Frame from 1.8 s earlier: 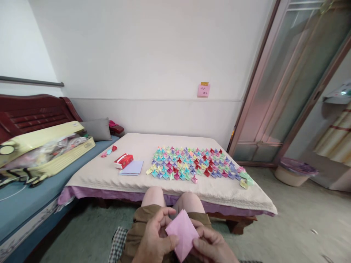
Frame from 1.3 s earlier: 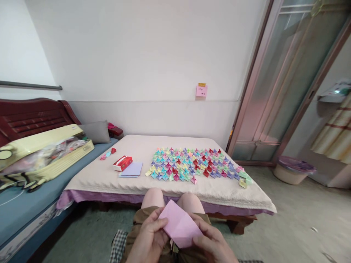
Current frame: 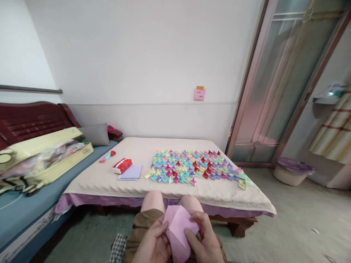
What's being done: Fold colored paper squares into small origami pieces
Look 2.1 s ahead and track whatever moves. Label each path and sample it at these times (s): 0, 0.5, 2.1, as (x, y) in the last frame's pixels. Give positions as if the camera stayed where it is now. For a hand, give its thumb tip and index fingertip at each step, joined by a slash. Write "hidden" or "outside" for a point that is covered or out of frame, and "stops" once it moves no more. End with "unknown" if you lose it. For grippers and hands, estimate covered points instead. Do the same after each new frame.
left hand: (172, 220)/(172, 215) (172, 221)/(172, 214) (177, 235)/(164, 208)
right hand: (188, 228)/(188, 221) (182, 237)/(178, 234) (192, 240)/(196, 216)

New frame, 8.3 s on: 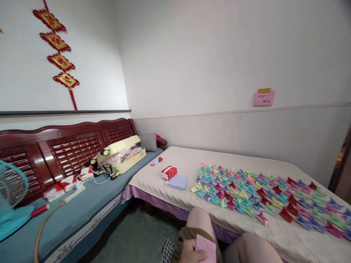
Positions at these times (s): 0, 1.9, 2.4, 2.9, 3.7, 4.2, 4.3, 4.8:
pink origami paper: (207, 249) outside outside outside outside outside outside outside
left hand: (209, 253)/(208, 255) outside unknown

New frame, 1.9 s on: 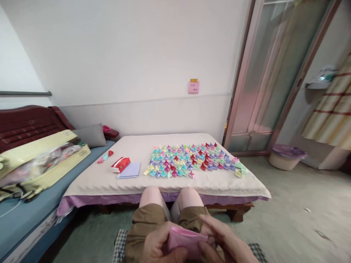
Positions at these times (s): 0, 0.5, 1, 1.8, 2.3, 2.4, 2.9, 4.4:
pink origami paper: (186, 240) (185, 238) (184, 235) (183, 233) (186, 235) (185, 236) (183, 234) (183, 234)

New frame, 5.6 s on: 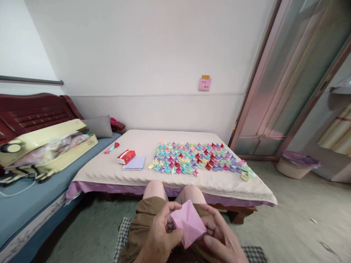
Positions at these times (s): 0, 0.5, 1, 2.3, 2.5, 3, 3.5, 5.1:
pink origami paper: (189, 223) (191, 227) (191, 231) (187, 224) (186, 223) (189, 227) (194, 233) (195, 239)
left hand: (183, 234)/(181, 211) (187, 235)/(184, 210) (184, 222)/(181, 205) (189, 229)/(189, 228) (188, 227)/(189, 221) (184, 222)/(181, 208) (193, 239)/(190, 220) (189, 236)/(187, 241)
right hand: (206, 233)/(197, 209) (193, 232)/(187, 224) (188, 234)/(185, 235) (192, 226)/(196, 243) (194, 227)/(197, 244) (201, 223)/(196, 211) (196, 240)/(191, 232) (200, 246)/(198, 236)

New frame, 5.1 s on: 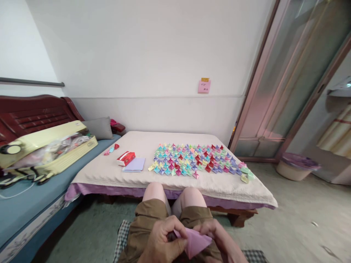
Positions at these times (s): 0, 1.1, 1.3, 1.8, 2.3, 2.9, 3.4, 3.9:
pink origami paper: (195, 241) (189, 240) (186, 239) (187, 238) (186, 229) (187, 229) (187, 227) (194, 244)
left hand: (189, 238)/(187, 244) (187, 231)/(181, 241) (184, 229)/(178, 237) (184, 222)/(181, 232) (189, 237)/(181, 217) (186, 233)/(185, 217) (183, 232)/(187, 234) (182, 227)/(190, 222)
right hand: (200, 249)/(197, 239) (190, 236)/(191, 247) (196, 234)/(197, 248) (200, 233)/(202, 249) (200, 229)/(201, 242) (195, 232)/(194, 234) (194, 236)/(187, 236) unknown

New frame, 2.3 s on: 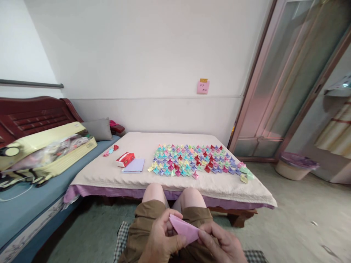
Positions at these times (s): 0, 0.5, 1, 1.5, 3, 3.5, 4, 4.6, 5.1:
pink origami paper: (185, 230) (186, 230) (186, 228) (193, 245) (188, 235) (189, 233) (189, 232) (188, 230) (187, 229)
left hand: (188, 238)/(181, 218) (185, 234)/(184, 217) (182, 233)/(186, 235) (182, 228)/(189, 223) (185, 236)/(180, 233) (183, 234)/(184, 225) (182, 232)/(184, 235) (182, 237)/(181, 235) (183, 235)/(178, 232)
right hand: (200, 230)/(200, 242) (194, 233)/(193, 235) (193, 237)/(186, 237) unknown

